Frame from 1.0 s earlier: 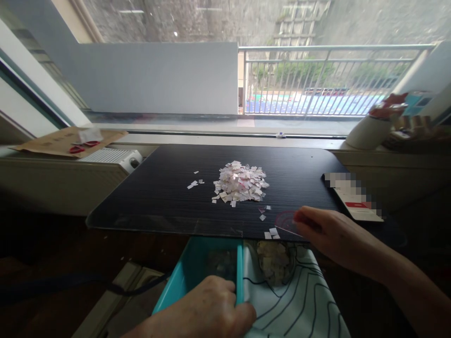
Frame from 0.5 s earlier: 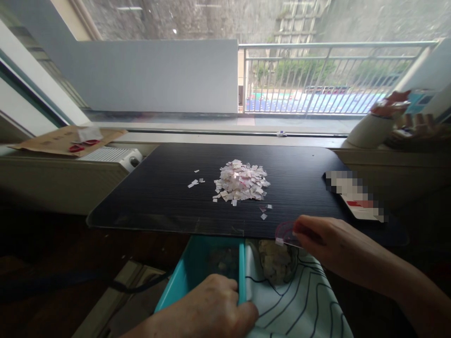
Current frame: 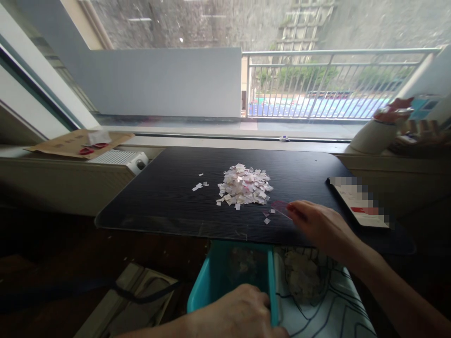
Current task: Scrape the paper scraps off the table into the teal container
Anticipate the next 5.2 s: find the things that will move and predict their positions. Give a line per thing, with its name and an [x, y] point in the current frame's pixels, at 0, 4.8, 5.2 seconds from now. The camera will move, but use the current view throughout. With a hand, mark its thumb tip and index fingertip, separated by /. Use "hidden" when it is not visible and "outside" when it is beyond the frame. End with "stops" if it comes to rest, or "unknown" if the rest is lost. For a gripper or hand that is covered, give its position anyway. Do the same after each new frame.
translucent pink plastic scraper: [280, 207] [281, 217] [280, 216]
right hand: [292, 212]/[288, 214] [289, 220]/[286, 223] [286, 218]/[284, 222]

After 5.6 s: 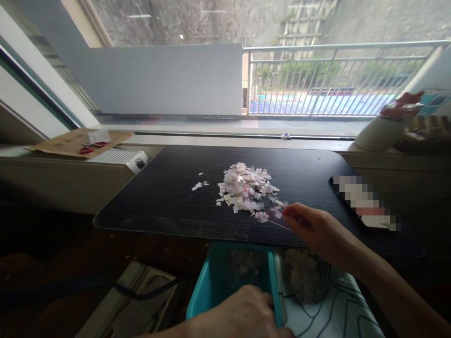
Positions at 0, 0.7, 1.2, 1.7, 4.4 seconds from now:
translucent pink plastic scraper: [280, 216] [271, 219] [276, 222] [270, 231] [267, 225]
teal plastic container: [236, 280] [238, 279] [238, 280] [238, 280] [226, 280]
right hand: [286, 220]/[283, 222] [281, 223]/[279, 226] [286, 223]/[283, 225] [281, 231]/[279, 236] [278, 227]/[274, 229]

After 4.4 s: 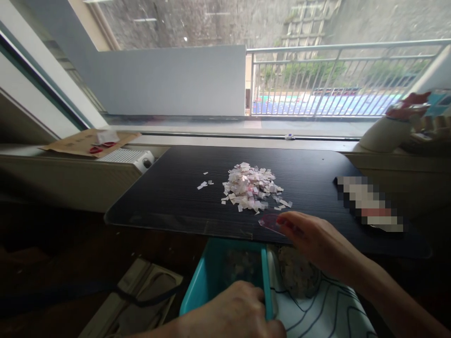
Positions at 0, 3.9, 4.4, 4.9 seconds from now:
translucent pink plastic scraper: [271, 223] [288, 197] [290, 206] [285, 212]
teal plastic container: [231, 276] hidden hidden [241, 274]
right hand: [283, 225]/[279, 227] [299, 200]/[296, 203] [297, 207]/[295, 210] [297, 213]/[292, 214]

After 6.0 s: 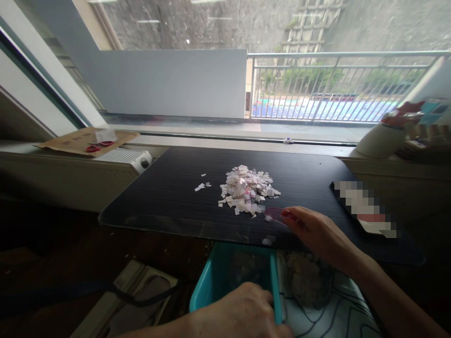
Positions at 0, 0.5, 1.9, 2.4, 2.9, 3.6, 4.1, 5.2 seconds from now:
translucent pink plastic scraper: [277, 215] [275, 239] [277, 244] [276, 229] [276, 240] [274, 234] [265, 231] [262, 236]
right hand: [286, 218]/[282, 218] [290, 240]/[285, 244] [292, 246]/[290, 250] [285, 235]/[285, 241] [288, 242]/[290, 249] [284, 237]/[288, 245] [271, 232]/[275, 239] [271, 233]/[275, 240]

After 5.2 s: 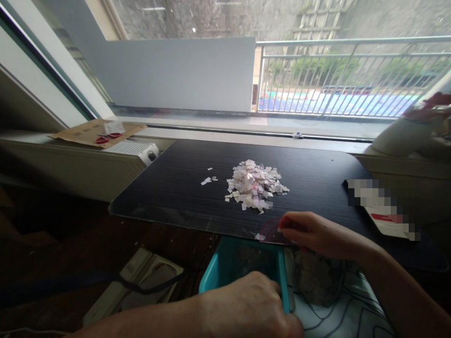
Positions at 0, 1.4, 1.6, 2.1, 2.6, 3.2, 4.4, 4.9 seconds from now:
translucent pink plastic scraper: [270, 232] [282, 206] [281, 208] [281, 204] [297, 201] [297, 213] [327, 246] [327, 245]
teal plastic container: [246, 271] hidden [231, 279] [222, 289] [221, 279] [220, 281] [233, 274] [234, 273]
right hand: [280, 230]/[284, 237] [290, 207]/[291, 214] [292, 207]/[292, 215] [291, 203]/[288, 208] [303, 200]/[302, 207] [306, 213]/[305, 222] [340, 249]/[335, 254] [343, 249]/[339, 256]

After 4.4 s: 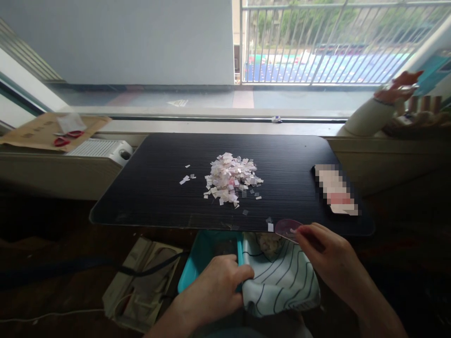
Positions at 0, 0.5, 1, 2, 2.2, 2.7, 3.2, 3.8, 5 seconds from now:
translucent pink plastic scraper: [288, 230] [287, 230] [275, 199] [278, 222] [262, 191] [255, 207] [254, 226] [244, 228] [244, 232]
teal plastic container: [214, 260] [214, 259] [218, 258] [218, 258] [218, 256] [226, 254] [228, 254] [227, 253] [224, 253]
left hand: [246, 291]/[248, 290] [246, 291]/[247, 290] [248, 291]/[247, 289] [249, 293]/[250, 288] [252, 294]/[251, 288] [261, 296]/[256, 289] [261, 295]/[258, 286] [262, 292]/[257, 283] [259, 289]/[253, 280]
right hand: [296, 232]/[293, 236] [297, 233]/[295, 237] [279, 207]/[276, 206] [287, 224]/[284, 228] [270, 199]/[266, 201] [266, 211]/[260, 212] [268, 229]/[264, 236] [258, 227]/[255, 235] [257, 233]/[257, 242]

